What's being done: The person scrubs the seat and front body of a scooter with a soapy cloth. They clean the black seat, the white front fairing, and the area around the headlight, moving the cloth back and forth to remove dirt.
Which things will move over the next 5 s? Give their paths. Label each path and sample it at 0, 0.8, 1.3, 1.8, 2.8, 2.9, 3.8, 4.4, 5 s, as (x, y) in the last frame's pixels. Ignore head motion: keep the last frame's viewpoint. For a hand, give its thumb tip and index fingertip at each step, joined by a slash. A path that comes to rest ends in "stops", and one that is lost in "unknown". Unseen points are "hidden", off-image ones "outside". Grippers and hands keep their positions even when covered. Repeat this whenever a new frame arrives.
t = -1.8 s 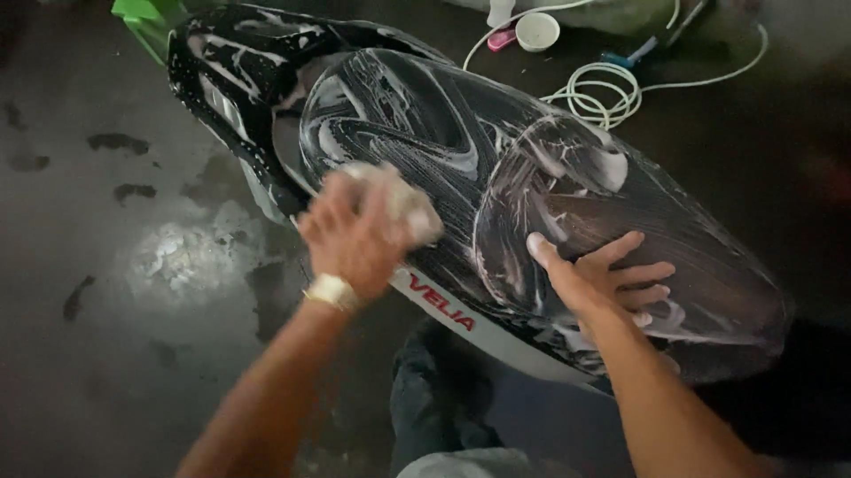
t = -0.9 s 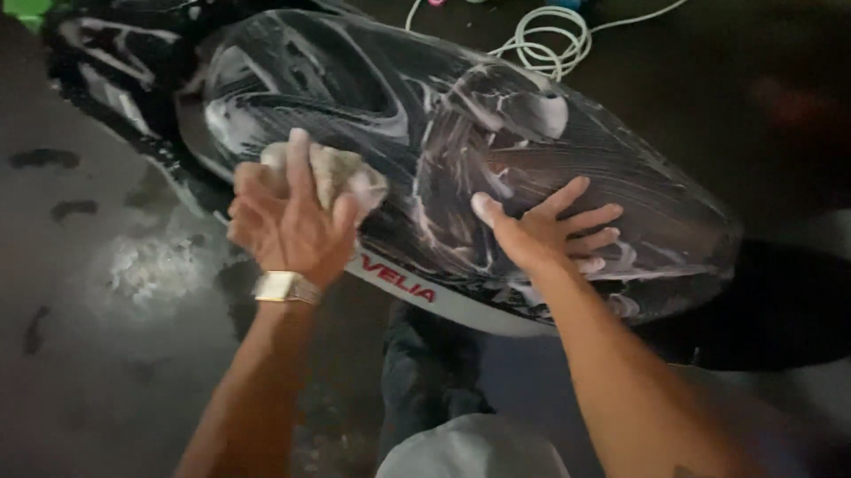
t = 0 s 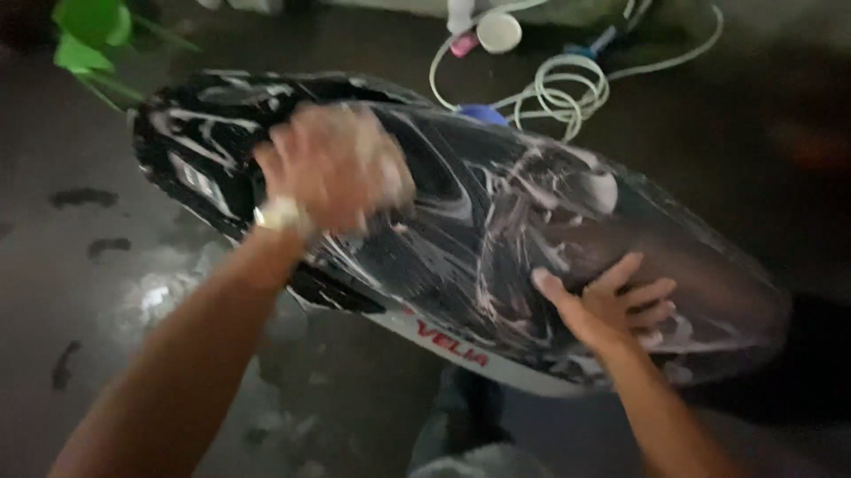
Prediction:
soapy beige cloth: (362, 159) (514, 277) (608, 322) (750, 293) (666, 207) (718, 228) (786, 341) (784, 340) (782, 286)
left hand: (388, 152)/(362, 92) (517, 296)/(525, 257) (625, 347)/(635, 284) (676, 320)/(606, 260) (715, 356)/(635, 254) (726, 346)/(639, 251) (733, 340)/(629, 255) (725, 320)/(627, 252) (753, 325)/(644, 251)
right hand: (538, 271)/(646, 253) (567, 268)/(646, 257) (663, 304)/(663, 268) (754, 302)/(803, 280) (678, 217)/(694, 185) (737, 223)/(739, 215) (780, 345)/(817, 343) (790, 356)/(812, 359) (785, 293)/(828, 283)

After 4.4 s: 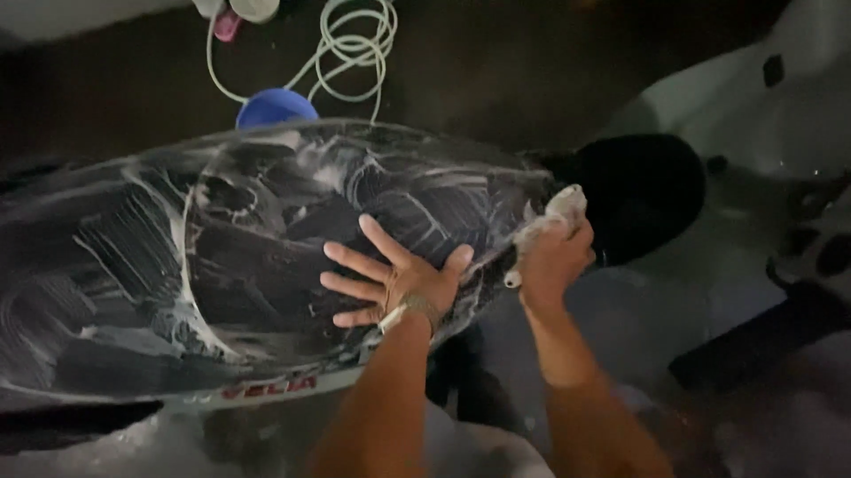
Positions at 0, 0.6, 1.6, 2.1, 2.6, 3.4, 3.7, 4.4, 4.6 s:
soapy beige cloth: (556, 219) (514, 182) outside outside outside outside outside outside outside
left hand: (469, 246)/(363, 224) (480, 244)/(360, 222) outside outside outside outside outside outside outside
right hand: (562, 232)/(582, 224) (518, 188)/(545, 162) outside outside outside outside outside outside outside

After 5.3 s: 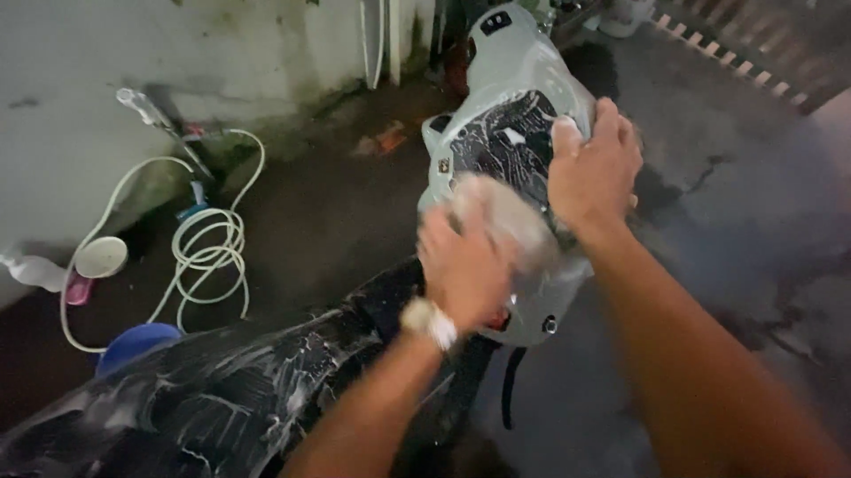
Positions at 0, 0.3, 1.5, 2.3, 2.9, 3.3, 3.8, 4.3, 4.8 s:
soapy beige cloth: (503, 223) (491, 190) (465, 152) (556, 279) (474, 235) (453, 203) (517, 283) (568, 255) (571, 251)
left hand: (508, 229)/(478, 183) (496, 206)/(463, 158) (472, 159)/(421, 141) (575, 324)/(544, 223) (478, 242)/(454, 216) (449, 203)/(436, 193) (537, 308)/(481, 261) (570, 278)/(534, 187) (570, 290)/(564, 183)

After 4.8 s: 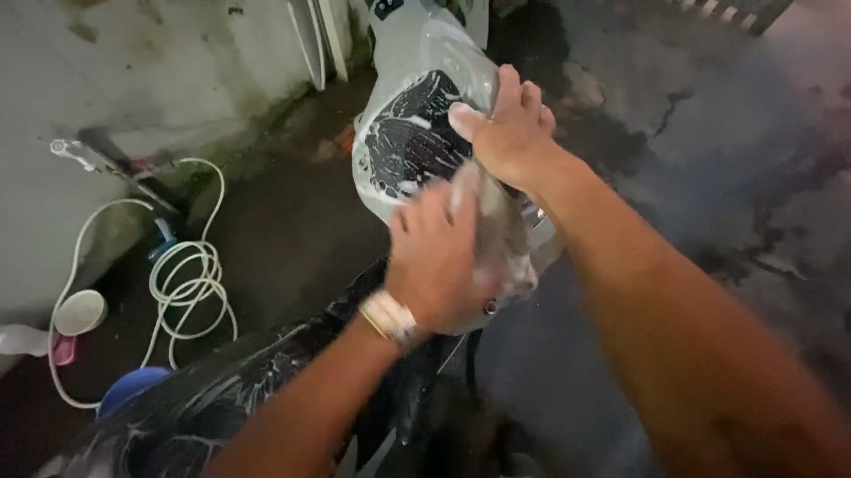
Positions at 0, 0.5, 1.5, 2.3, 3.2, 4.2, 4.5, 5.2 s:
soapy beige cloth: (495, 232) (502, 104) (505, 53) (538, 70) (575, 96) (483, 56) (476, 51) (552, 123)
left hand: (505, 270)/(470, 166) (529, 106)/(451, 59) (547, 133)/(469, 75) (509, 96)/(463, 77) (502, 104)/(464, 76) (503, 106)/(466, 84) stops
right hand: (459, 106)/(504, 69) (562, 73)/(533, 64) (508, 62)/(498, 22) (540, 99)/(537, 64) (568, 125)/(581, 78) (488, 72)/(482, 47) (491, 50)/(484, 43) (561, 114)/(559, 108)

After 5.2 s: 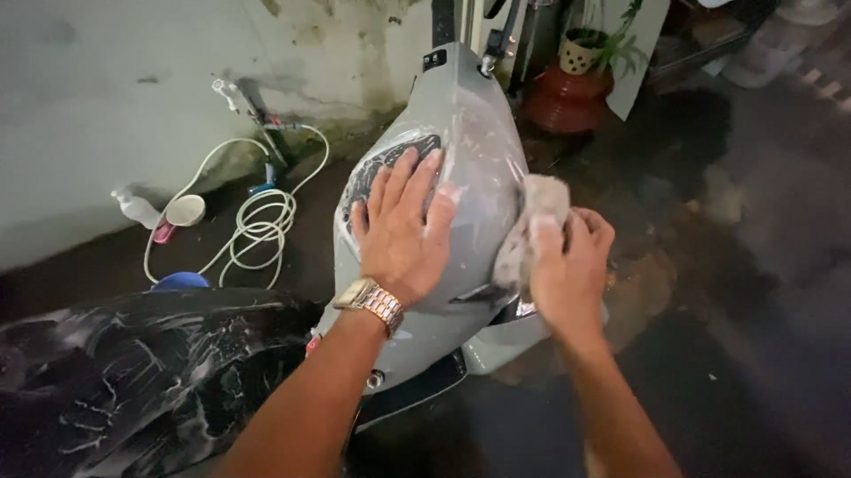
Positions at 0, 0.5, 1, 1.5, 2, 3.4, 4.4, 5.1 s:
soapy beige cloth: (535, 228) (539, 230) (498, 111) (451, 129) (485, 136) (370, 338) (417, 337) (419, 211)
left hand: (448, 194)/(435, 158) (447, 193)/(432, 157) (439, 191)/(436, 153) (431, 196)/(428, 163) (432, 194)/(430, 159) (341, 316)/(308, 263) (338, 327)/(325, 284) (319, 328)/(326, 290)
right hand: (541, 224)/(554, 217) (507, 242)/(575, 211) (487, 123)/(497, 98) (420, 154)/(439, 101) (468, 119)/(471, 123) (330, 355)/(366, 314) (404, 337)/(448, 305) (384, 218)/(425, 170)

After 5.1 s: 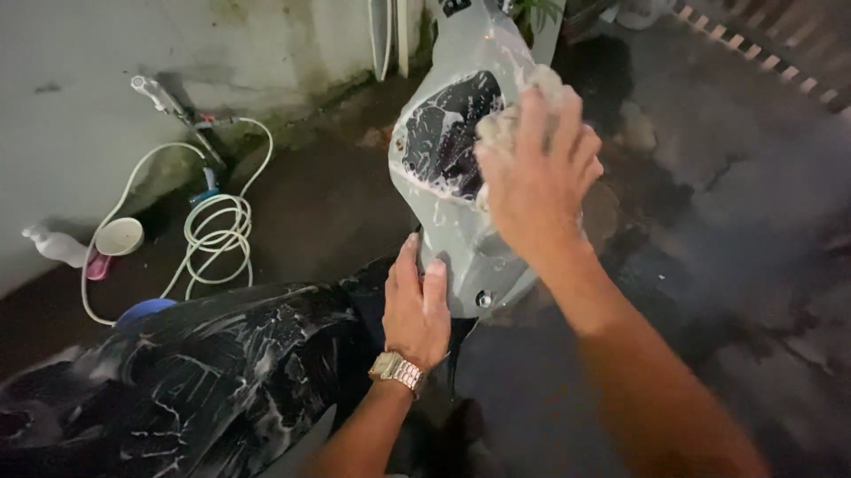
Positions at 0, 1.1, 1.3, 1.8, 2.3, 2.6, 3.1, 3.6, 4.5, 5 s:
soapy beige cloth: (521, 133) (427, 240) (437, 206) (461, 226) (462, 193) (448, 153) (380, 145) (458, 81) (457, 203) (436, 153)
left hand: (434, 267)/(414, 239) (385, 273)/(363, 244) (392, 272)/(368, 241) (475, 256)/(431, 185) (477, 228)/(468, 155) (464, 182)/(449, 130) (385, 136)/(374, 153) (483, 100)/(458, 59) (472, 234)/(466, 188) (442, 167)/(435, 126)
right hand: (483, 149)/(526, 92) (446, 263)/(420, 261) (422, 239)/(423, 219) (471, 199)/(418, 152) (503, 78)/(533, 51) (513, 76)/(533, 54) (502, 78)/(534, 58) stops

